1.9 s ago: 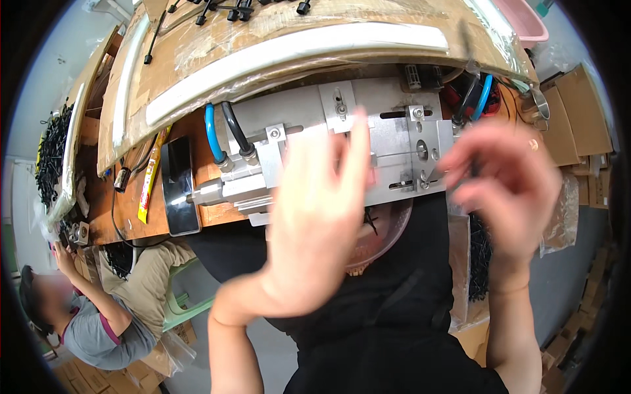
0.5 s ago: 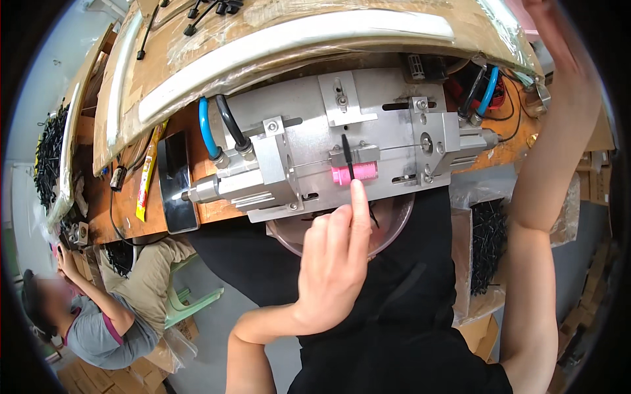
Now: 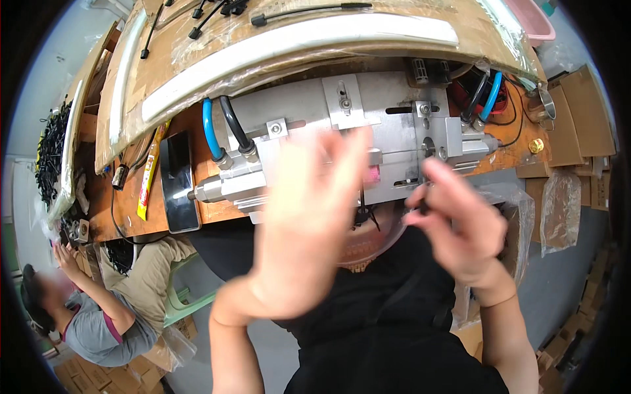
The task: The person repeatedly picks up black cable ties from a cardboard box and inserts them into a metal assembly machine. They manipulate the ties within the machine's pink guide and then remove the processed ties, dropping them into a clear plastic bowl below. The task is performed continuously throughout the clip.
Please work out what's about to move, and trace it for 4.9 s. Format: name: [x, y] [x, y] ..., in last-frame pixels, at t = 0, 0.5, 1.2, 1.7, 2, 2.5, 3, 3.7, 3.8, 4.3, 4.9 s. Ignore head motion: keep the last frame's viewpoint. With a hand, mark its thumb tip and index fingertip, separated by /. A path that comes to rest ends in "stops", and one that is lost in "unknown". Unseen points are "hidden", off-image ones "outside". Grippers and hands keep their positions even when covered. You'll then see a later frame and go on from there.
black cable tie: [423, 158] [364, 165] hidden hidden hidden hidden hidden hidden hidden hidden hidden
black cable tie: [311, 10] [342, 4] [360, 173] [363, 168] [363, 168] hidden hidden hidden hidden hidden hidden
black cable tie: hidden hidden hidden [420, 159] [369, 171] [353, 177] hidden hidden hidden hidden hidden
black cable tie: [212, 16] [212, 16] [212, 16] [212, 16] [223, 1] [345, 169] [363, 140] hidden hidden hidden hidden
black cable tie: hidden hidden hidden hidden hidden hidden hidden [253, 25] [246, 29] outside [297, 47]
left hand: [338, 185]/[365, 131] [287, 8]/[293, 4] [355, 227]/[362, 183] [284, 146]/[303, 96] [198, 39]/[204, 28] [349, 228]/[360, 177] [338, 195]/[364, 128] [213, 49]/[215, 40] [211, 51]/[217, 40] [204, 1]/outside [243, 127]/[275, 55]
right hand: [419, 214]/[431, 167] [370, 224]/[365, 179] unknown

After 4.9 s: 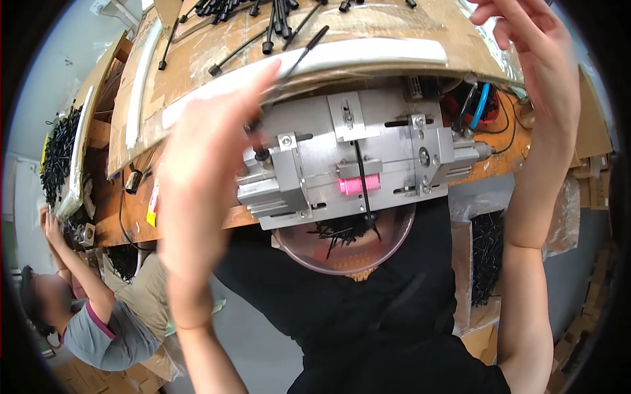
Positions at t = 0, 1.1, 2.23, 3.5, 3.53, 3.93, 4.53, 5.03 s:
black cable tie: [242, 47] [235, 44] [363, 187] hidden hidden hidden hidden hidden
black cable tie: hidden hidden hidden [438, 116] [421, 138] [353, 181] hidden hidden
black cable tie: hidden hidden hidden hidden hidden [246, 42] [360, 175] [363, 190]
left hand: [244, 148]/[270, 82] [193, 85]/[205, 74] [252, 44]/[255, 25] [284, 84]/[287, 50] [259, 41]/[261, 21] [240, 45]/[241, 33] [355, 230]/[362, 180] [278, 20]/[274, 5]
right hand: outside [360, 228]/[360, 185] [381, 230]/[385, 190] [433, 160]/[433, 128] [406, 204]/[409, 180] [363, 229]/[354, 191] outside [385, 232]/[382, 196]

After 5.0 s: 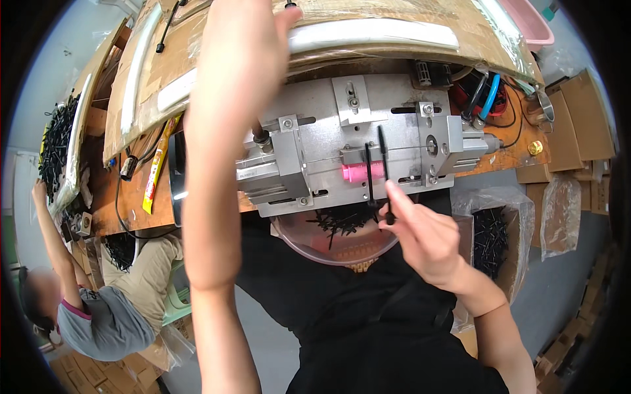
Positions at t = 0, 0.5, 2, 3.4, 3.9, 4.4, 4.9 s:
black cable tie: [385, 172] [363, 166] hidden hidden hidden hidden hidden
black cable tie: hidden hidden outside [351, 186] hidden hidden hidden
black cable tie: hidden hidden outside [362, 167] hidden hidden hidden
black cable tie: hidden hidden hidden hidden [366, 162] [344, 141] hidden
black cable tie: hidden hidden hidden hidden hidden [434, 155] [362, 163]
black cable tie: hidden hidden hidden hidden outside outside [303, 9]
left hand: [291, 3]/outside [302, 172]/[321, 95] [253, 25]/[256, 11] [343, 9]/[334, 9] [365, 225]/[369, 172] [346, 176]/[356, 125] [298, 53]/[316, 11]
right hand: [389, 220]/[388, 181] [389, 179]/[394, 134] outside [363, 213]/[365, 170] outside [413, 193]/[418, 172] [365, 217]/[363, 173]

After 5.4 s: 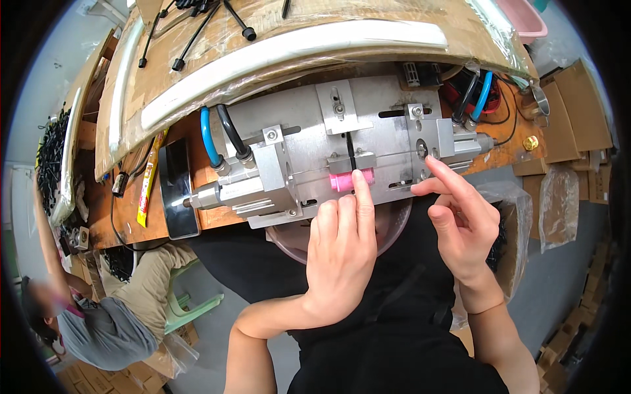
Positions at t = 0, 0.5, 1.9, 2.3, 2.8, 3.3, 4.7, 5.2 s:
black cable tie: hidden [218, 3] [348, 197] hidden hidden hidden hidden hidden
black cable tie: hidden hidden hidden hidden [247, 13] [230, 39] [353, 173] hidden
black cable tie: hidden hidden hidden hidden hidden outside [384, 173] [354, 175]
left hand: [354, 222]/[355, 172] [253, 28]/[241, 22] [196, 32]/[194, 20] [238, 44]/[229, 38] [229, 45]/[222, 37] [207, 55]/[208, 50] [352, 243]/[348, 193] [317, 212]/[330, 155]
right hand: [423, 208]/[429, 155] outside [360, 222]/[357, 186] [363, 88]/[350, 43] outside outside [382, 220]/[387, 178] [370, 227]/[360, 172]

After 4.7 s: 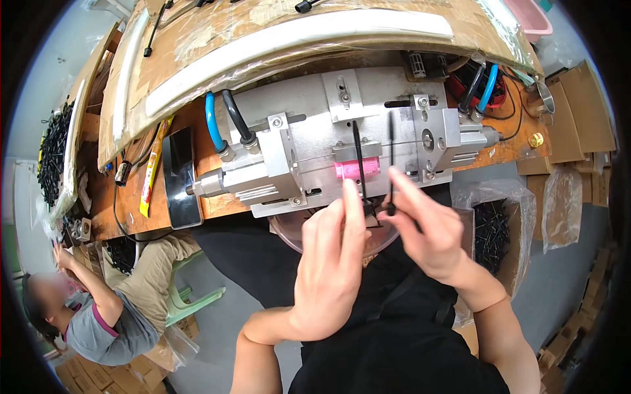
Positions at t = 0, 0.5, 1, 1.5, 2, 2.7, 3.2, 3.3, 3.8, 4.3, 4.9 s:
black cable tie: [390, 163] [361, 162] hidden hidden hidden hidden hidden hidden hidden hidden hidden
black cable tie: hidden outside [266, 14] [310, 149] [356, 155] hidden hidden hidden hidden hidden hidden
black cable tie: hidden hidden hidden hidden [540, 35] [355, 163] hidden hidden hidden hidden hidden
black cable tie: hidden hidden hidden hidden outside outside [360, 156] [362, 155] hidden hidden hidden
black cable tie: hidden hidden hidden hidden hidden hidden hidden [486, 3] [359, 161] hidden hidden
left hand: [358, 234]/[355, 181] [323, 200]/[338, 141] [230, 50]/[249, 36] [302, 223]/[312, 162] [351, 217]/[358, 164] [290, 24]/outside [353, 214]/[362, 163] [355, 218]/[364, 163] [297, 1]/outside [357, 225]/[364, 171] [301, 25]/[305, 2]
right hand: [388, 211]/[394, 168] [376, 217]/[367, 161] outside outside [526, 93]/[524, 66] [370, 213]/[353, 175] outside [490, 13]/outside [367, 211]/[360, 171] outside [388, 224]/[393, 194]

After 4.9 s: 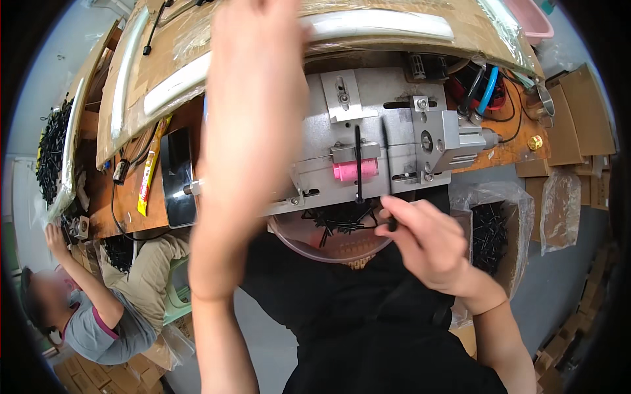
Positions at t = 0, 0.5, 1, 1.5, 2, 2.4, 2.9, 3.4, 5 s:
black cable tie: [388, 169] [353, 161] hidden hidden hidden hidden hidden hidden hidden
black cable tie: hidden [277, 48] [352, 157] hidden hidden hidden hidden hidden hidden
black cable tie: hidden hidden hidden hidden outside [235, 14] [353, 157] [352, 167] hidden
left hand: [292, 27]/[296, 3] [286, 121]/[295, 64] [355, 220]/[358, 163] outside [253, 35]/[257, 17] [257, 106]/[252, 11] [346, 220]/[355, 164] [292, 77]/[317, 28] [269, 76]/[282, 36]
right hand: [382, 227]/[386, 198] [356, 221]/[351, 174] [416, 181]/[430, 138] outside outside outside outside unknown

